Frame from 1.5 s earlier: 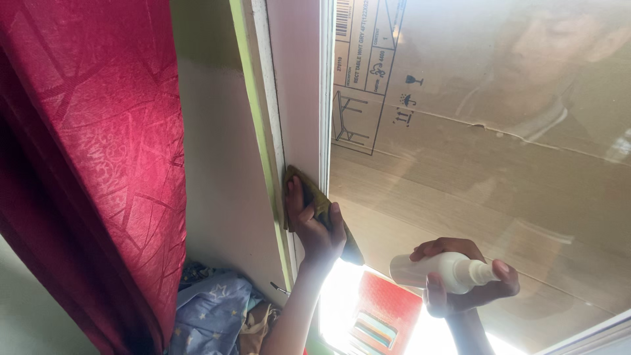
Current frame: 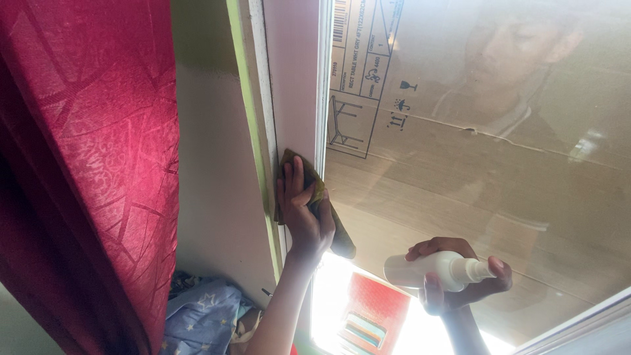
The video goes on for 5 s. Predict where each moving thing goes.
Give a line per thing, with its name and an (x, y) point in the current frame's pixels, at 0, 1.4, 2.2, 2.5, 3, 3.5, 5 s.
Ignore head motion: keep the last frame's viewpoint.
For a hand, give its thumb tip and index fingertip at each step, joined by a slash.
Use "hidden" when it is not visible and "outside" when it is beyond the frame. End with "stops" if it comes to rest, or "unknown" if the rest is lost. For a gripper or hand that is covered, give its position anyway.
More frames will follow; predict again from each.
olive green cleaning cloth: (313, 192) (307, 152) (302, 153) (305, 163) (306, 151) (309, 150) (312, 174)
white spray bottle: (438, 271) (437, 273) (437, 272) (438, 272) (436, 269) (438, 271) (482, 231)
left hand: (323, 190)/(313, 189) (312, 149)/(303, 145) (306, 151)/(296, 147) (307, 161)/(302, 156) (307, 151)/(301, 147) (311, 153)/(305, 148) (315, 174)/(307, 170)
right hand: (425, 264)/(480, 261) (425, 269)/(479, 264) (426, 265)/(481, 261) (426, 268)/(481, 263) (427, 264)/(477, 257) (429, 264)/(481, 258) (476, 232)/(500, 203)

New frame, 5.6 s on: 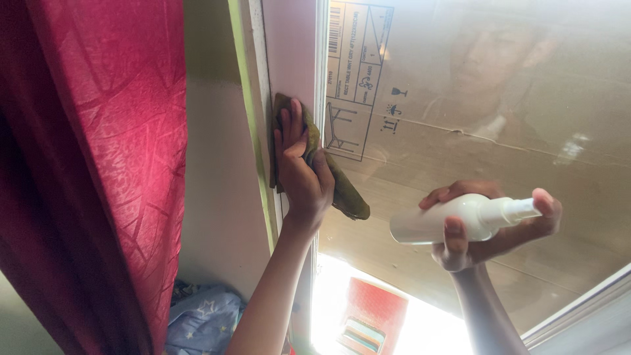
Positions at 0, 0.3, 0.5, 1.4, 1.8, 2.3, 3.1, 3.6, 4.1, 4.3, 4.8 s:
olive green cleaning cloth: (312, 146) (315, 166) (316, 187) (312, 223) (303, 218) (300, 174) (306, 213) (305, 204) (303, 185) (302, 179) (304, 186)
white spray bottle: (459, 219) (391, 203) (379, 195) (368, 184) (371, 184) (357, 191) (353, 199) (359, 204) (366, 205) (368, 207) (365, 221)
left hand: (316, 143)/(309, 141) (320, 168)/(313, 159) (321, 186)/(315, 182) (320, 226)/(318, 222) (309, 224)/(305, 218) (308, 177)/(302, 173) (314, 216)/(306, 212) (313, 206)/(304, 204) (313, 188)/(301, 185) (312, 180)/(300, 178) (312, 187)/(301, 188)
right hand: (452, 212)/(530, 203) (377, 197)/(426, 174) (365, 190)/(412, 164) (354, 186)/(399, 156) (362, 192)/(416, 154) (349, 193)/(392, 163) (344, 204)/(381, 175) (348, 211)/(387, 183) (350, 207)/(391, 185) (344, 214)/(381, 193) (371, 211)/(342, 227)

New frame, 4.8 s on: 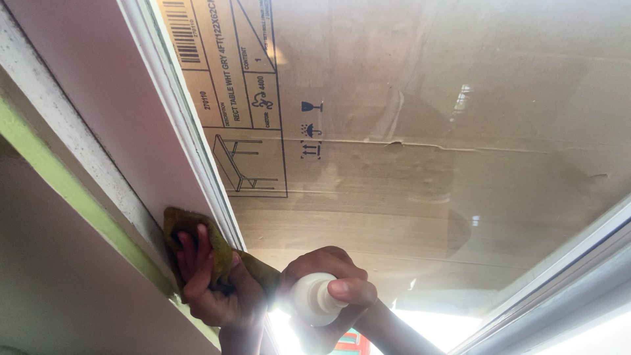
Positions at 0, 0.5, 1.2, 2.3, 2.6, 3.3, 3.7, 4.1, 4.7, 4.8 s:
olive green cleaning cloth: (217, 256) (228, 274) (223, 273) (227, 277) (223, 280) (193, 255) (224, 270) (226, 267) (226, 280) (222, 276)
white spray bottle: (315, 299) (307, 296) (300, 312) (296, 313) (291, 321) (298, 324) (299, 322) (295, 319) (297, 325) (302, 327)
left hand: (229, 253)/(212, 261) (240, 268)/(226, 280) (235, 268)/(220, 276) (235, 266)/(223, 280) (237, 270)/(226, 275) (214, 249)/(189, 249) (240, 262)/(225, 270) (239, 262)/(227, 264) (239, 272)/(228, 280) (236, 268)/(225, 276)
right hand: (320, 287)/(285, 311) (303, 297)/(284, 284) (276, 317)/(318, 295) (272, 307)/(312, 291) (265, 316)/(303, 300) (271, 322)/(315, 302) (267, 311)/(311, 298) (268, 315)/(310, 297) (270, 323)/(307, 306) (276, 324)/(313, 311)

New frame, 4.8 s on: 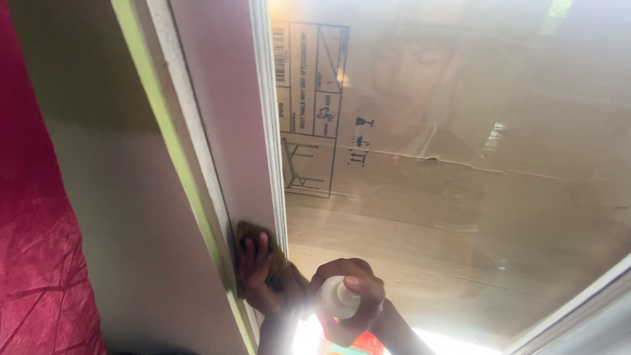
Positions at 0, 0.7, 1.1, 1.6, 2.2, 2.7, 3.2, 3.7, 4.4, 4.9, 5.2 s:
olive green cleaning cloth: (268, 258) (281, 265) (278, 272) (269, 222) (275, 237) (281, 243) (294, 250) (295, 261) (291, 269) (283, 271) (279, 272)
white spray bottle: (338, 298) (345, 287) (346, 293) (345, 302) (347, 307) (355, 325) (384, 327) (394, 320) (393, 324) (387, 328) (375, 324)
left hand: (279, 254)/(271, 258) (299, 265)/(297, 263) (299, 271)/(294, 270) (284, 224)/(279, 218) (285, 239)/(280, 236) (290, 244)/(285, 243) (298, 250)/(295, 247) (298, 267)/(295, 259) (296, 269)/(290, 269) (292, 273)/(280, 273) (288, 271)/(278, 269)
right hand: (313, 298)/(352, 279) (331, 287)/(364, 266) (330, 292)/(360, 273) (330, 302)/(352, 281) (326, 310)/(346, 287) (331, 324)/(356, 305) (352, 330)/(388, 312) (360, 321)/(405, 306) (357, 331)/(407, 309) (350, 331)/(401, 312) (344, 319)/(392, 308)

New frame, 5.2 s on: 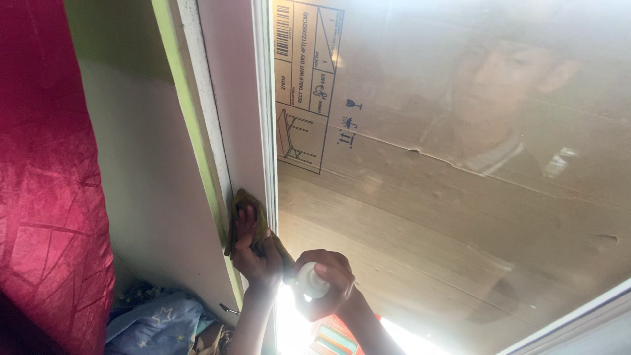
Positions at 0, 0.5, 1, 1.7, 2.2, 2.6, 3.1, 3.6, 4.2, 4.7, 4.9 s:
olive green cleaning cloth: (256, 227) (258, 230) (260, 233) (260, 256) (256, 268) (254, 273) (261, 288) (267, 282) (261, 226) (268, 249) (261, 227)
white spray bottle: (313, 281) (303, 268) (291, 260) (267, 238) (270, 234) (267, 248) (271, 257) (279, 262) (305, 261) (312, 264) (312, 268)
left hand: (264, 228)/(255, 224) (265, 229)/(258, 226) (266, 236)/(257, 235) (260, 262)/(252, 251) (255, 271)/(253, 266) (252, 277)/(249, 272) (261, 293)/(255, 292) (271, 286)/(262, 279) (267, 224)/(267, 208) (281, 250)/(277, 235) (266, 227)/(267, 210)
right hand: (295, 275)/(321, 266) (295, 265)/(308, 250) (287, 258)/(293, 240) (262, 233)/(260, 207) (268, 229)/(260, 204) (262, 247)/(257, 219) (266, 255)/(261, 231) (271, 266)/(275, 231) (304, 256)/(311, 230) (311, 257)/(322, 230) (311, 260)/(321, 234)

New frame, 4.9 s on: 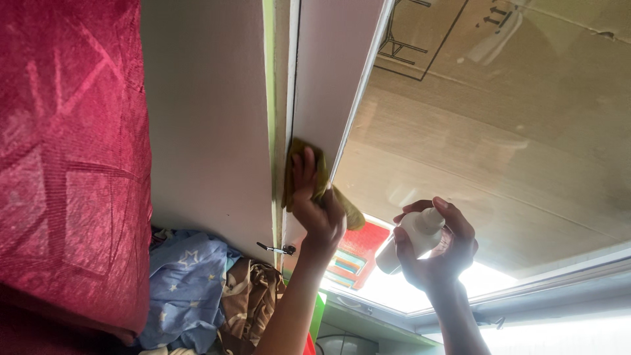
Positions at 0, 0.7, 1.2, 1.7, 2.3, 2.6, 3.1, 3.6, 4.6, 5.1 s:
olive green cleaning cloth: (317, 181) (320, 187) (312, 202) (312, 194) (316, 204) (314, 179) (320, 193) (316, 204) (314, 210) (310, 216)
white spray bottle: (413, 237) (422, 238) (422, 234) (424, 233) (424, 234) (423, 237) (425, 230) (411, 231) stops
left hand: (325, 181)/(323, 160) (327, 188)/(329, 168) (324, 210)/(320, 188) (315, 199)/(310, 181) (324, 211)/(324, 190) (318, 183)/(313, 166) (331, 195)/(330, 178) (323, 204)/(321, 187) (320, 210)/(318, 194) (316, 216)/(312, 198)
right hand: (400, 225)/(436, 200) (412, 226)/(458, 205) (414, 222)/(455, 205) (414, 224)/(455, 205) (413, 230)/(452, 208) (413, 232)/(450, 212) (412, 226)/(463, 209) (399, 226)/(434, 204) (402, 230)/(439, 210) (400, 232)/(435, 214)

